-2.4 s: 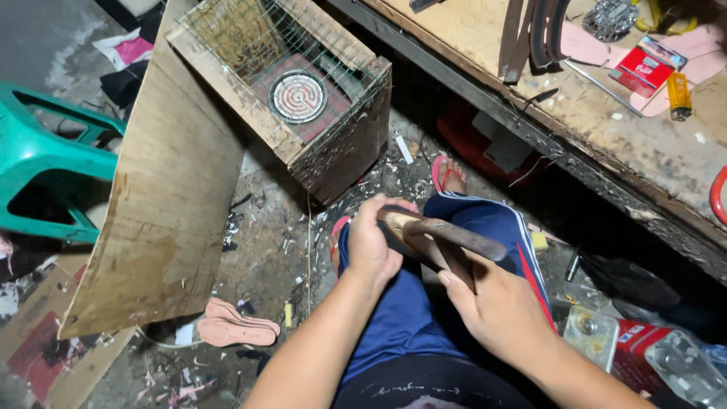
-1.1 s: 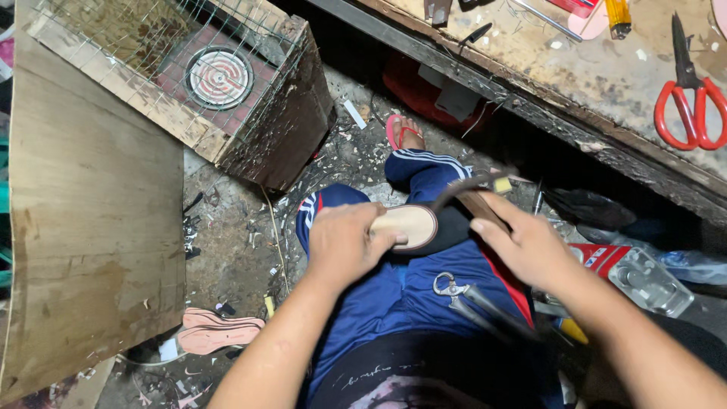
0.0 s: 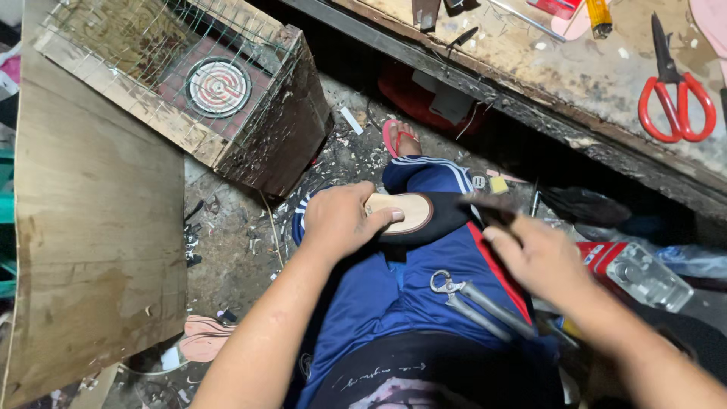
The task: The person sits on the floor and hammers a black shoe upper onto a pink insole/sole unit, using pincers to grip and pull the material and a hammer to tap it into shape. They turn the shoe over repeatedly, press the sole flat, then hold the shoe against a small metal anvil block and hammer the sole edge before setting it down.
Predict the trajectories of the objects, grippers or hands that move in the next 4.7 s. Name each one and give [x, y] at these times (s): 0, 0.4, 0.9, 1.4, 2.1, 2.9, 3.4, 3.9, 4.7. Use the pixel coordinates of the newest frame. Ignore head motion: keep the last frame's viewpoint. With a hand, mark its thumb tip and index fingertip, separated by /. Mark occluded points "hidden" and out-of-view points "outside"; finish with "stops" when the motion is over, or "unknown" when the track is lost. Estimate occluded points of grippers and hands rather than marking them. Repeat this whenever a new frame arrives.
black shoe on wooden last: [400, 217] [402, 219] [401, 223] [400, 230] [403, 232] [396, 224] [397, 222] [402, 231] [393, 206]
wooden-handled hammer: [500, 223] [510, 218] [518, 250] [497, 240] [530, 227] [471, 249] [461, 257] [501, 223] [481, 241]
left hand: [400, 216]/[367, 209] [401, 225]/[369, 218] [399, 233]/[372, 222] [399, 251]/[390, 214] [396, 255]/[392, 216] [392, 227]/[391, 215] [391, 223]/[392, 213] [391, 266]/[401, 200] [379, 220]/[399, 188]
right hand: [485, 242]/[488, 224] [498, 240]/[507, 226] [502, 256]/[502, 227] [487, 245]/[486, 223] [507, 236]/[512, 217] [465, 261]/[464, 232] [466, 269]/[447, 236] [501, 246]/[506, 215] [467, 253]/[466, 229]

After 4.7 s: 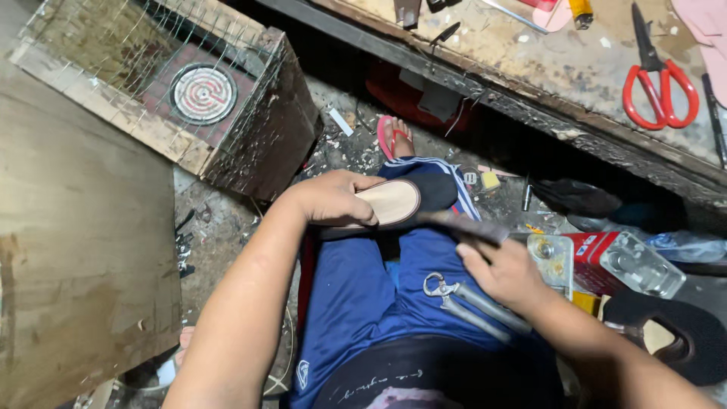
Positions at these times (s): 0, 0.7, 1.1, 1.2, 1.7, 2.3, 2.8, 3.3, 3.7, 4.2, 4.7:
black shoe on wooden last: [384, 206] [396, 238] [397, 235] [388, 236] [379, 232] [340, 237] [290, 243] [249, 263] [276, 251] [246, 211] [289, 198]
wooden-handled hammer: [475, 237] [467, 225] [530, 237] [546, 239] hidden [446, 250] [337, 248] [408, 256] [590, 107] [525, 13] [525, 13]
grey-handled pincers: [468, 302] [468, 302] [468, 302] [468, 302] [468, 302] [468, 302] [468, 302] [468, 302] [468, 302] [470, 257] [340, 252]
left hand: [370, 220]/[390, 187] [395, 275]/[387, 210] [412, 270]/[391, 204] [435, 254]/[420, 195] [394, 248]/[388, 205] [340, 254]/[333, 213] [217, 209]/[221, 213] [183, 251]/[178, 225] [210, 227]/[215, 185] [200, 190]/[201, 164] [280, 172]/[291, 155]
right hand: [462, 250]/[459, 226] [467, 252]/[461, 220] [514, 243]/[523, 206] [520, 242]/[531, 203] [500, 274]/[498, 232] [433, 253]/[434, 209] [375, 247]/[371, 203] [455, 215]/[454, 175] [571, 111]/[589, 72] [475, 279]/[481, 234] [356, 263]/[339, 259]

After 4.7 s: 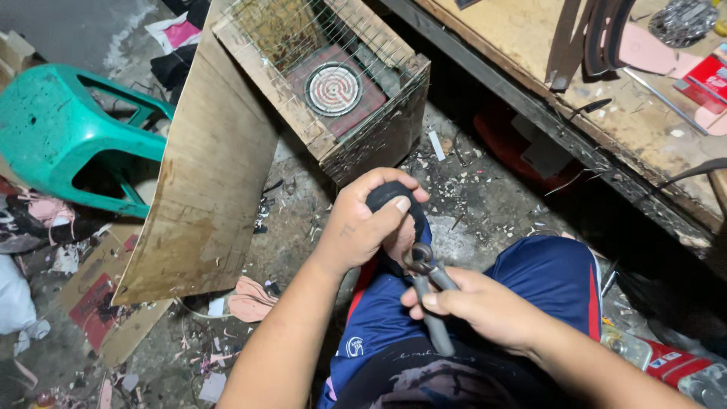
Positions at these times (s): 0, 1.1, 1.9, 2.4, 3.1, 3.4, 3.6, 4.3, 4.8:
black shoe on wooden last: [398, 225] [404, 231] [397, 223] [427, 257] [394, 264] [387, 259] [388, 256] [388, 241] [387, 239]
grey-handled pincers: [432, 290] [433, 289] [684, 125] [693, 136] stops
black and brown leather strap: [562, 43] [562, 43] [562, 43] [562, 43] [562, 43] [562, 43] [562, 43] outside outside
left hand: [399, 202]/[410, 189] [397, 191]/[417, 199] [401, 206]/[401, 183] [349, 186]/[393, 186] [387, 248]/[382, 225] [397, 267]/[362, 222] [395, 267]/[367, 222] [393, 257]/[369, 214] [391, 254]/[368, 212]
right hand: [431, 299]/[412, 287] [417, 293]/[405, 299] [642, 134]/[691, 95] [507, 239]/[464, 242] [428, 345]/[413, 278] [441, 270]/[433, 241] [526, 122]/[532, 105] [527, 43]/[548, 35] [590, 4]/[584, 11]

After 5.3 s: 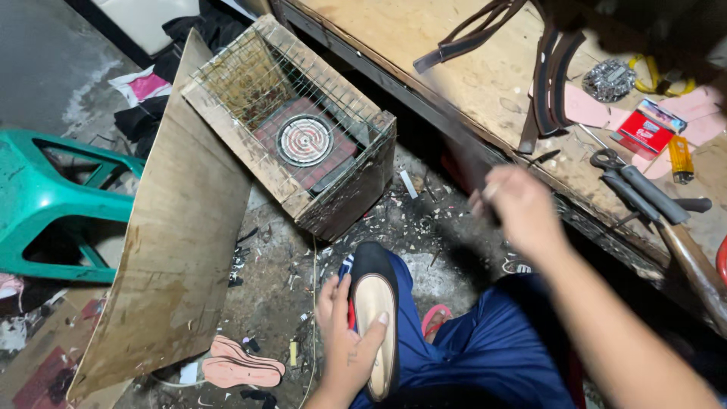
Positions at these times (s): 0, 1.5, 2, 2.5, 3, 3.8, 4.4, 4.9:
black shoe on wooden last: [375, 315] [388, 308] stops
red-handled scissors: hidden outside outside outside [658, 305] [486, 344] [616, 296] [481, 342]
black and brown leather strap: [463, 142] [394, 327] [436, 345] [410, 348] [436, 352] [435, 351] [508, 352] [356, 298]
left hand: [379, 318]/[347, 278] [348, 301]/[361, 294] [422, 321]/[437, 318] [392, 323]/[408, 317] [436, 324]/[444, 316] [443, 325]/[452, 323] [471, 395]/[465, 386] [402, 287]/[401, 278]
right hand: [490, 191]/[486, 185] outside [714, 261]/[710, 248] outside [648, 302]/[609, 288] [480, 372]/[481, 359] [541, 314]/[569, 289] [470, 362]/[463, 335]

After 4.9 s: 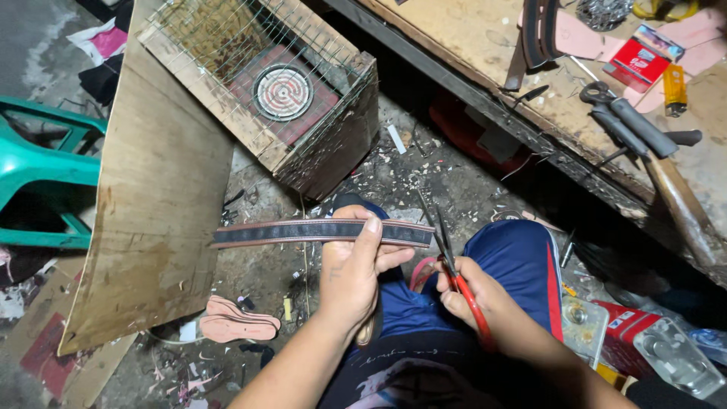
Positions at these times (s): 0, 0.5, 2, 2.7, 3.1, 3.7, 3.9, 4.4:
black and brown leather strap: [324, 232] [326, 247] [336, 240] [390, 236] [375, 256] [359, 260] [356, 253] [364, 269]
left hand: [373, 222]/[374, 215] [365, 227]/[370, 224] [393, 247]/[394, 238] [390, 245]/[405, 247] [340, 228]/[350, 241] [286, 251]/[297, 257] [308, 276]/[319, 279] [325, 274]/[335, 272]

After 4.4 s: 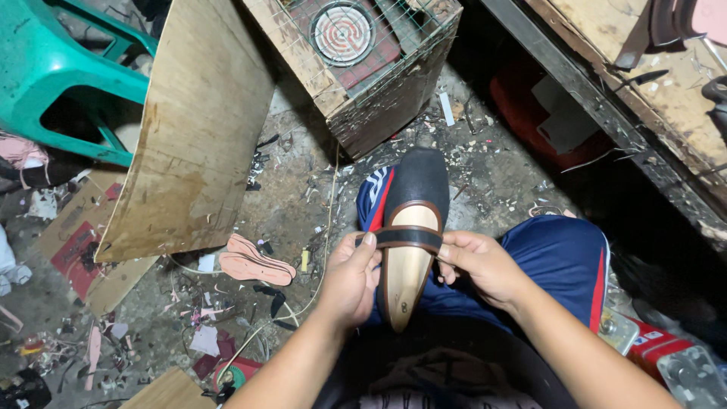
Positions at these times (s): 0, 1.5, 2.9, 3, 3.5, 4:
black shoe on wooden last: [412, 236] [493, 242] [472, 239] [472, 239] [472, 242] [476, 246]
black and brown leather strap: [408, 237] [466, 253] [473, 250] [473, 250] [474, 242] [468, 239]
left hand: [368, 235]/[376, 235] [466, 261]/[446, 194] [473, 261]/[468, 216] [473, 261]/[468, 218] [475, 262]/[469, 234] [466, 260]/[459, 249]
right hand: [441, 249]/[429, 251] [482, 304]/[469, 261] [500, 229]/[480, 218] [500, 230]/[481, 219] [481, 252]/[473, 234] [495, 248]/[477, 236]

